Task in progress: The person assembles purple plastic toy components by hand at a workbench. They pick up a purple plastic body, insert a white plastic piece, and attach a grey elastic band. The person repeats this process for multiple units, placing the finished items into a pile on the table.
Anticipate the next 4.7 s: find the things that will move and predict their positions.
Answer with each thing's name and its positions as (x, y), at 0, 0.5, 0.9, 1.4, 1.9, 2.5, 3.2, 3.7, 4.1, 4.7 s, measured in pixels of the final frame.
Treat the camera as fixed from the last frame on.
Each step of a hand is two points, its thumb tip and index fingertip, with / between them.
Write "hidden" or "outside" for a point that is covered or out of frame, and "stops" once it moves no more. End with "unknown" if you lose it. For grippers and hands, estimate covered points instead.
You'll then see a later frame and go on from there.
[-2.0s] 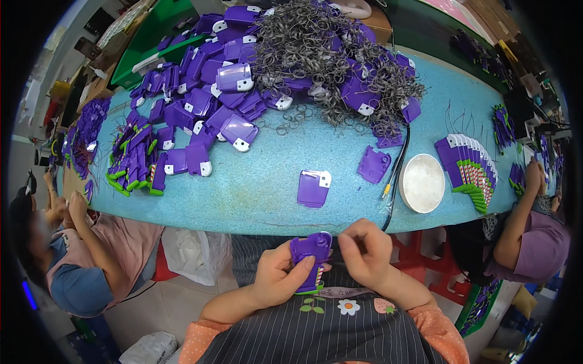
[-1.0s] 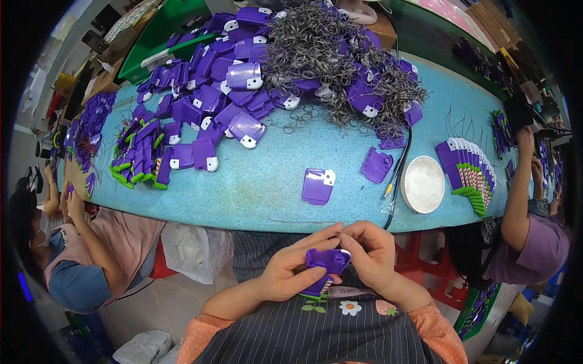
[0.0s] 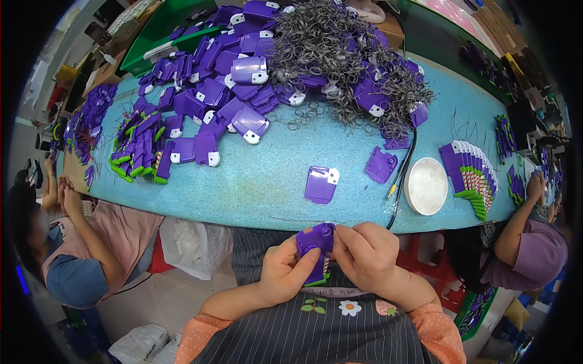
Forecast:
purple toy body with green end and red string: (316, 252) (325, 253) (305, 240) (301, 238) (279, 233) (318, 198) (349, 240) (339, 244) (340, 272) (307, 266)
purple cover with white corner: (322, 185) (322, 185) (322, 185) (322, 185) (322, 185) (322, 185) (322, 185) (322, 185) (322, 185) (342, 246)
small metal torsion spring: hidden hidden hidden hidden (317, 126) (421, 185) (387, 227) (357, 233) (338, 236) (313, 240)
left hand: (314, 252)/(322, 230) (321, 260)/(325, 242) (305, 249)/(300, 229) (293, 240)/(297, 217) (275, 232)/(278, 210) (314, 187)/(318, 173) (345, 243)/(355, 217) (335, 249)/(348, 226) (329, 279)/(340, 265) (306, 270)/(315, 245)
right hand: (338, 239)/(342, 228) (334, 231)/(336, 228) (325, 242)/(322, 216) (309, 231)/(302, 219) (328, 132)/(334, 128) (431, 193)/(434, 191) (396, 232)/(395, 228) (368, 239)/(367, 235) (357, 264)/(362, 255) (353, 251)/(355, 236)

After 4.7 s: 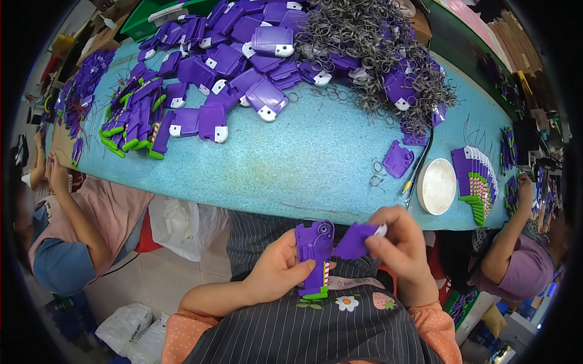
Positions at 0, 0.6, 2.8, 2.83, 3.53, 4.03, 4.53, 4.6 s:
purple toy body with green end and red string: (315, 258) (326, 247) (335, 236) (332, 234) (351, 250) (494, 196) (504, 197) (504, 197)
purple cover with white corner: (358, 240) (336, 285) (315, 220) (308, 216) (345, 243) (504, 185) hidden hidden
purple cover with white corner: (213, 125) (213, 125) (213, 125) (213, 125) (213, 125) (209, 119) (319, 246) (333, 258)
left hand: (315, 262)/(324, 235) (317, 256)/(327, 227) (314, 227)/(316, 215) (314, 225)/(315, 214) (336, 256)/(340, 234) (218, 136)/(202, 122) (319, 232)/(333, 196) (336, 243)/(356, 206)
right hand: (368, 246)/(371, 231) (346, 290)/(355, 277) (340, 249)/(341, 244) (339, 248)/(340, 243) (347, 247)/(345, 236) (503, 198)/(506, 192) (392, 230)/(407, 190) (353, 277)/(340, 239)

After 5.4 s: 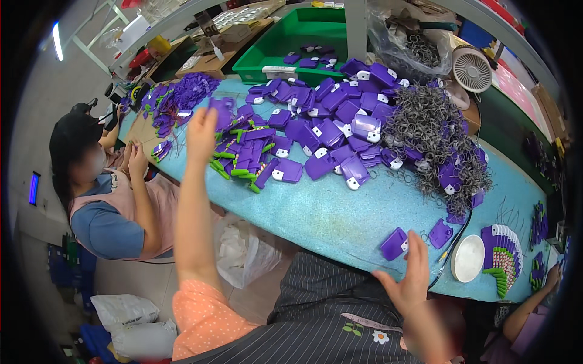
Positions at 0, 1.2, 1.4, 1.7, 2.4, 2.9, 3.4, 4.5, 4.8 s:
purple plastic housing plate: (220, 113) (245, 103) (282, 86) (334, 103) (321, 146) (325, 230) (350, 236) (384, 282) (380, 258)
pile of purple toy bodies with green ends: (242, 153) (278, 181) (287, 183) stops
purple toy body with green end and red string: hidden hidden hidden hidden hidden hidden (374, 219) (370, 294) (378, 277)
left hand: (217, 118)/(218, 124) (241, 99)/(242, 102) (279, 81)/(278, 84) (329, 100)/(328, 104) (315, 150)/(326, 142) (318, 228)/(312, 227) (343, 232)/(336, 229) (382, 283)/(387, 281) (378, 266)/(384, 255)
right hand: (381, 270)/(409, 236) (397, 349)/(391, 336) (397, 340)/(394, 324) (393, 340)/(392, 323) (389, 234)/(398, 201) (343, 223)/(341, 184) (381, 230)/(388, 219) (414, 245)/(408, 236) (402, 273)/(410, 265)

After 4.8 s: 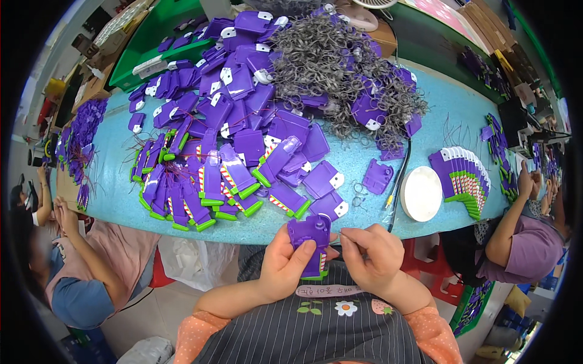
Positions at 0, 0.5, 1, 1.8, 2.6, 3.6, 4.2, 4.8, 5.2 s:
purple cover with white corner: (329, 207) (329, 207) (329, 207) (329, 207) (329, 207) (329, 207) (329, 207) (329, 207) (356, 259)
purple plastic housing plate: (310, 231) (328, 246) (344, 265) (324, 240) (302, 228) (342, 212) (349, 242) (320, 261) (330, 255)
purple toy body with green end and red string: (314, 253) (334, 258) (340, 273) (330, 255) (318, 250) (361, 232) (346, 257) (330, 278) (328, 280)
small metal torsion spring: (357, 200) (357, 200) (357, 200) (357, 200) (358, 173) (438, 199) (364, 241) (329, 256) (341, 244)
left hand: (309, 242)/(314, 225) (327, 258)/(333, 241) (335, 271)/(344, 253) (326, 253)/(327, 237) (308, 238)/(313, 214) (344, 225)/(352, 207) (343, 258)/(355, 236) (321, 276)/(335, 254) (329, 276)/(339, 245)
right hand: (341, 241)/(346, 232) (350, 242)/(357, 234) (371, 189)/(379, 188) (339, 244)/(335, 233) (364, 180)/(366, 183) (440, 211)/(441, 212) (375, 246)/(374, 240) (342, 209)/(356, 200) (365, 254)/(366, 237)

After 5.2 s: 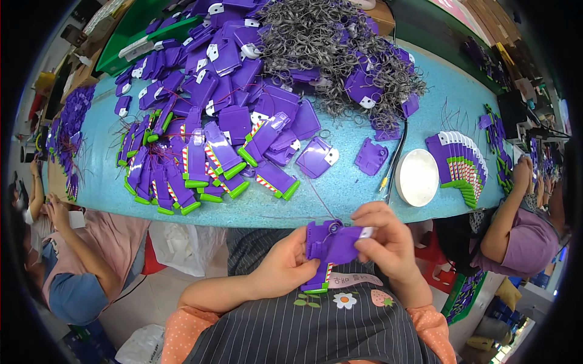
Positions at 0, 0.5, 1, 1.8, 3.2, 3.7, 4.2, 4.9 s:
purple cover with white corner: (348, 244) (330, 243) (336, 240) (324, 215) hidden hidden hidden hidden
purple toy body with green end and red string: (318, 266) (323, 266) (336, 250) (339, 229) (486, 176) hidden hidden hidden
purple cover with white corner: (317, 157) (317, 157) (317, 157) (317, 157) (332, 210) (342, 192) stops
purple plastic housing plate: hidden hidden hidden hidden (327, 213) (259, 214) (292, 211) (287, 212)
purple toy body with green end and red string: (276, 179) (276, 179) (276, 179) (276, 179) (276, 179) (273, 178) (298, 239) (291, 241)
left hand: (320, 262)/(330, 229) (332, 260)/(335, 237) (326, 251)/(331, 234) (324, 224)/(326, 211) (315, 234)/(323, 201) (251, 219)/(267, 208) (284, 215)/(302, 203) (290, 226)/(297, 205)
right hand: (358, 239)/(359, 221) (340, 241)/(343, 215) (343, 246)/(353, 237) (339, 245)/(345, 238) (332, 231)/(342, 184) (287, 202)/(293, 177) (324, 257)/(317, 251) (324, 220)/(325, 203)

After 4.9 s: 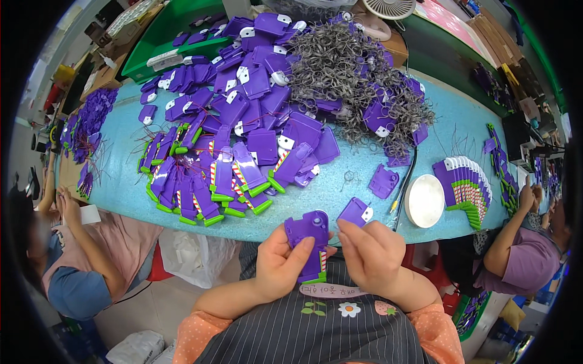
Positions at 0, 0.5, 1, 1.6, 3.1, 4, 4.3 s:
purple cover with white corner: (355, 214) (355, 214) (355, 214) (355, 214) (355, 214) (367, 229) (341, 258)
purple plastic housing plate: (307, 229) (320, 247) (308, 227) (313, 231) (351, 236) (323, 251) hidden
purple toy body with green end and red string: (312, 255) (318, 254) (313, 251) (322, 249) (351, 257) (323, 276) (333, 281)
small metal torsion spring: (349, 177) (349, 177) (349, 177) (349, 177) (363, 230) (332, 242) hidden
left hand: (309, 242)/(316, 223) (322, 255)/(323, 236) (318, 238)/(315, 219) (317, 246)/(318, 226) (347, 252)/(358, 228) (324, 271)/(332, 245) (333, 279)/(344, 248)
right hand: (340, 237)/(343, 221) (343, 239)/(348, 233) (338, 221)/(338, 207) (331, 235)/(327, 216) (386, 238)/(387, 236) (364, 237)/(377, 224) (352, 257)/(349, 241)

